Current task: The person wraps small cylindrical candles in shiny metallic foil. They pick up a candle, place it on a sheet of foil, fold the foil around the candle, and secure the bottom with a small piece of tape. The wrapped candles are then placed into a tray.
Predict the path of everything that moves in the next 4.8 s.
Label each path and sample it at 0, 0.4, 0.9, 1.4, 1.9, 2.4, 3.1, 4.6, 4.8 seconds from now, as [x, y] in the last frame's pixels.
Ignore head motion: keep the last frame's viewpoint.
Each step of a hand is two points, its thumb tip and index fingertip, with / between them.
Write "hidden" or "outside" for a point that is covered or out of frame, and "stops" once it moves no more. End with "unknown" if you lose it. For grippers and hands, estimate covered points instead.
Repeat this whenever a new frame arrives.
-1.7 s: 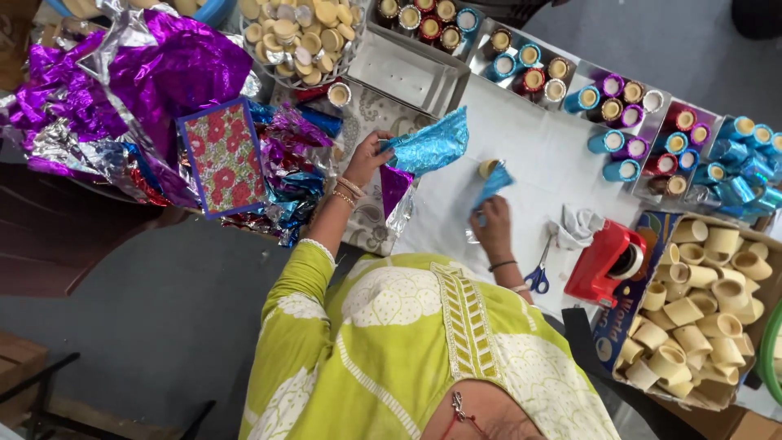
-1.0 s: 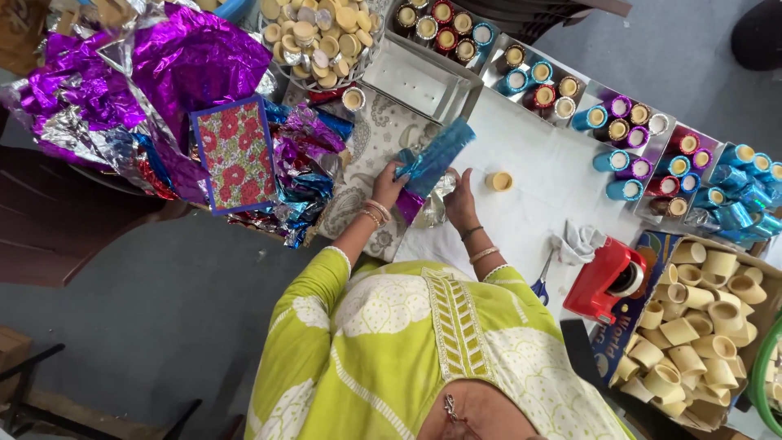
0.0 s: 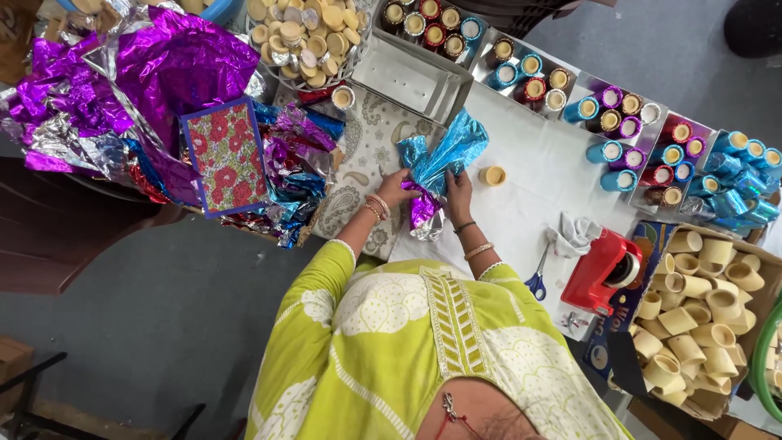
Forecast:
large blue and silver foil sheet: [455, 149] [463, 145] [468, 138] [472, 143] [491, 123] [508, 153] [497, 160] stops
small purple foil piece: [424, 213] [431, 197] [432, 190] [441, 202] [441, 202] [441, 202] [441, 202] [443, 188] [438, 184]
cream cylindrical candle: [492, 176] [492, 176] [492, 176] [492, 176] [492, 176] [492, 176] [492, 179] [493, 159] [493, 159]
left hand: [421, 194]/[419, 175] [420, 178]/[424, 178] [426, 176]/[427, 173] [428, 181]/[434, 168] [418, 180]/[422, 165] stops
right hand: [448, 170]/[445, 165] [454, 162]/[456, 156] [440, 172]/[451, 158] [448, 180]/[458, 160] [472, 166]/[476, 148] [524, 188]/[521, 175] [482, 192]/[501, 165] [462, 188]/[470, 179] [448, 199]/[447, 173]

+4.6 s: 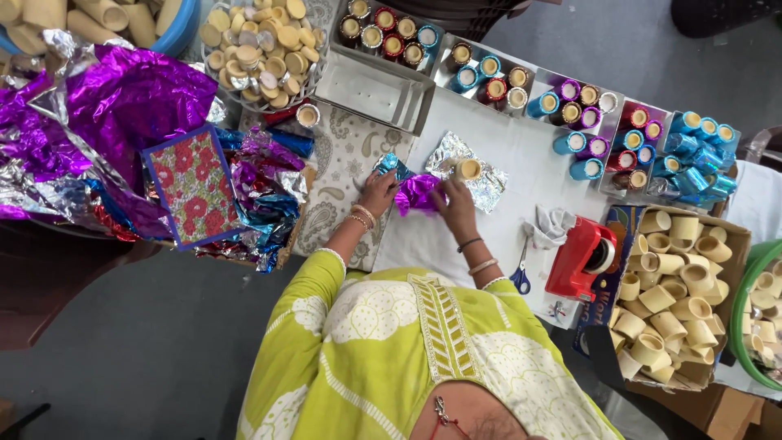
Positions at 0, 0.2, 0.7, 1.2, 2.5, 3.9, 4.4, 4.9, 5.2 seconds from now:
large blue and silver foil sheet: [468, 171] [468, 171] [468, 171] [468, 171] [468, 171] [468, 171] [468, 171] [478, 191] [486, 190]
small blue and silver foil piece: [390, 165] [389, 167] [362, 152] [353, 134] hidden hidden [353, 179] stops
small purple foil piece: [417, 193] [411, 190] [383, 177] [363, 162] [331, 153] [344, 159] stops
cream cylindrical candle: [468, 170] [468, 170] [468, 170] [468, 170] [468, 170] [468, 170] [468, 170] [468, 180] [454, 188]
foil-wrapped candle with silver rim: [308, 116] [308, 116] [308, 116] [308, 116] [293, 107] [347, 134] stops
left hand: [397, 187]/[397, 172] [394, 185]/[393, 177] [387, 183]/[357, 160] [353, 162]/[344, 140] [352, 180]/[345, 152] [362, 203]/[366, 193] [445, 187]/[456, 171] [473, 190]/[473, 166] [457, 186]/[451, 173]
right hand: [435, 193]/[441, 183] [422, 204]/[418, 179] [392, 194]/[384, 172] [360, 170]/[366, 137] [296, 120]/[280, 88] [408, 164]/[411, 138] [511, 252]/[515, 245] [496, 211]/[515, 203] [509, 207]/[526, 190]

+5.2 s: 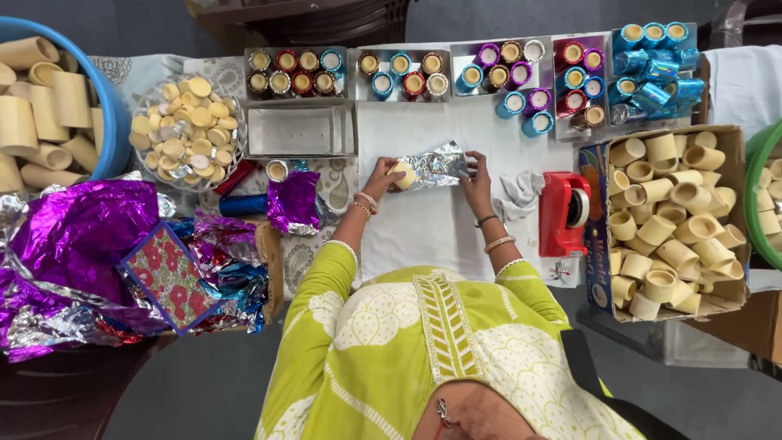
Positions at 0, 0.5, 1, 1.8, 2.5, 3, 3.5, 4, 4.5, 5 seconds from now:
large blue and silver foil sheet: [433, 166] [416, 164] [410, 163] [417, 164] [414, 176] [415, 175] [413, 172] [414, 171] [423, 170] [423, 168]
cream cylindrical candle: [402, 175] [434, 171] [424, 165] [416, 165] [412, 172] [414, 169] [412, 176] [414, 174] [419, 165] [421, 162]
left hand: [404, 172]/[397, 160] [411, 174]/[411, 164] [422, 183]/[415, 155] [403, 177]/[405, 148] [404, 162]/[409, 158] [399, 167]/[401, 163] [406, 191]/[406, 172] [413, 182]/[413, 176] [422, 170]/[416, 145] [422, 170]/[413, 137]
right hand: [459, 175]/[468, 153] [452, 179]/[446, 150] [448, 180]/[439, 151] [423, 194]/[403, 172] [421, 185]/[415, 163] [425, 181]/[416, 164] [422, 178]/[415, 166] [421, 169]/[419, 167] [426, 158]/[427, 155] [430, 154]/[429, 151]

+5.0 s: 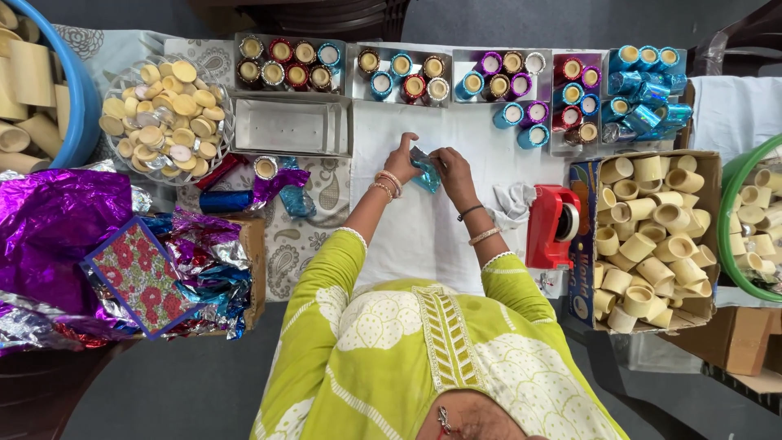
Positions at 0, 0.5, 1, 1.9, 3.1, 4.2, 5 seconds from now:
right hand: [433, 160]/[432, 156] [434, 172]/[433, 167] [427, 182]/[427, 175] [426, 190]/[425, 184] [421, 186]/[425, 182] [421, 181]/[421, 180] [436, 167]/[438, 164]

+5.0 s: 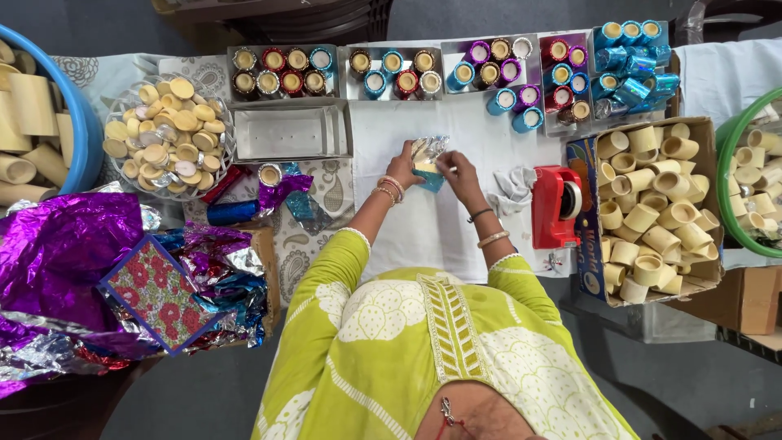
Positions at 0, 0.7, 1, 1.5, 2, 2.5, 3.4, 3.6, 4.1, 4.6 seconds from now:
left hand: [426, 182]/[415, 143] [425, 175]/[410, 142] [424, 176]/[411, 147] [421, 171]/[407, 149] [419, 171]/[404, 151] [415, 169]/[401, 148] [416, 139]/[413, 136] [414, 150]/[415, 148] [410, 171]/[413, 169] [405, 173]/[413, 169]
right hand: [441, 159]/[442, 155] [435, 168]/[437, 165] [439, 166]/[438, 162] [428, 174]/[432, 165] [426, 174]/[430, 163] [426, 173]/[416, 160] [423, 171]/[435, 153] [419, 170]/[436, 153] [429, 166]/[437, 136] [432, 170]/[430, 160]

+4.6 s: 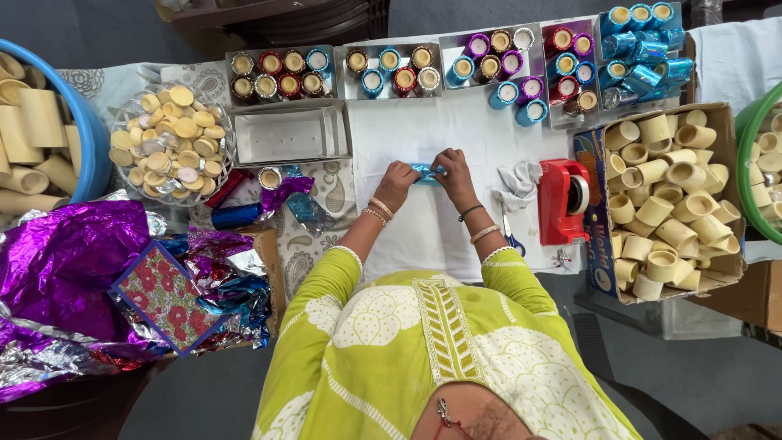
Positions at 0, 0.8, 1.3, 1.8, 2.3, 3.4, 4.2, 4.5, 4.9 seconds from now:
left hand: [411, 179]/[418, 175] [413, 180]/[417, 180] [412, 179]/[417, 176] [399, 194]/[408, 185] [420, 182]/[423, 163] [415, 185]/[425, 161] [420, 186]/[421, 161] [425, 201]/[425, 170] [425, 199]/[424, 168]
right hand: [437, 175]/[435, 166] [438, 188]/[434, 180] [431, 186]/[427, 177] [433, 186]/[428, 176] [433, 187]/[427, 176] [446, 206]/[436, 190] [446, 190]/[452, 171] [432, 195]/[439, 172] [431, 192]/[435, 169]

